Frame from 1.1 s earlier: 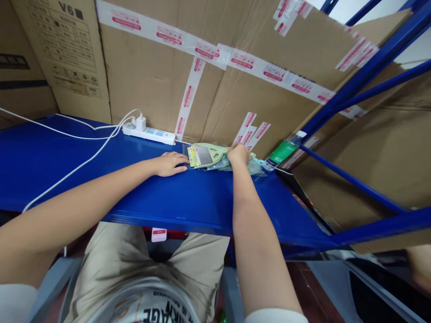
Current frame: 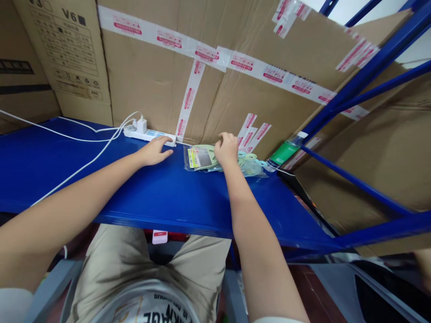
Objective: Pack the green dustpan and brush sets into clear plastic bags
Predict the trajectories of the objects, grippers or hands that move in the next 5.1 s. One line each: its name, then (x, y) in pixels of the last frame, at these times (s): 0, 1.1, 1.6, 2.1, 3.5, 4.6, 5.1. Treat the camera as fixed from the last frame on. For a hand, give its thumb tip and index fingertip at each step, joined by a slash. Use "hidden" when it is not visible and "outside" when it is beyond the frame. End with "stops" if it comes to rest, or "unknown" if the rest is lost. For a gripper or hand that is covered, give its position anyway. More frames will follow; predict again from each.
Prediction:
green dustpan and brush set: (207, 156) (207, 156) (207, 156) (202, 152) (186, 167) (193, 140) (186, 143)
clear plastic bag: (202, 158) (202, 158) (202, 158) (196, 153) (178, 171) (185, 139) (180, 142)
yellow label card: (193, 158) (193, 158) (192, 157) (185, 154) (149, 150) hidden hidden
left hand: (172, 151)/(173, 143) (172, 153)/(173, 152) (173, 155)/(174, 154) (174, 151)/(174, 150) (148, 144)/(149, 143) (172, 143)/(169, 151) (177, 143)/(167, 148)
right hand: (219, 142)/(213, 138) (223, 156)/(216, 150) (223, 156)/(218, 151) (218, 154)/(213, 149) (205, 162)/(197, 158) (212, 150)/(209, 141) (207, 150)/(202, 141)

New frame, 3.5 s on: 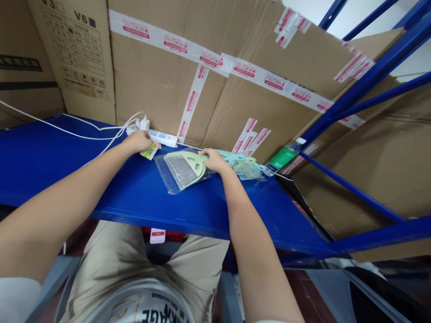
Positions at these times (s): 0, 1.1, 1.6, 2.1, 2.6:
green dustpan and brush set: (187, 168) (195, 142) (188, 144) (186, 141) (185, 146)
clear plastic bag: (178, 171) (187, 140) (182, 143) (181, 140) (182, 145)
left hand: (150, 144)/(151, 143) (174, 144)/(171, 151) (179, 144)/(170, 149) (175, 142)/(167, 146) (178, 142)/(174, 147)
right hand: (205, 164)/(197, 160) (213, 152)/(210, 143) (208, 152)/(203, 143) (207, 145)/(208, 138) (206, 151)/(205, 144)

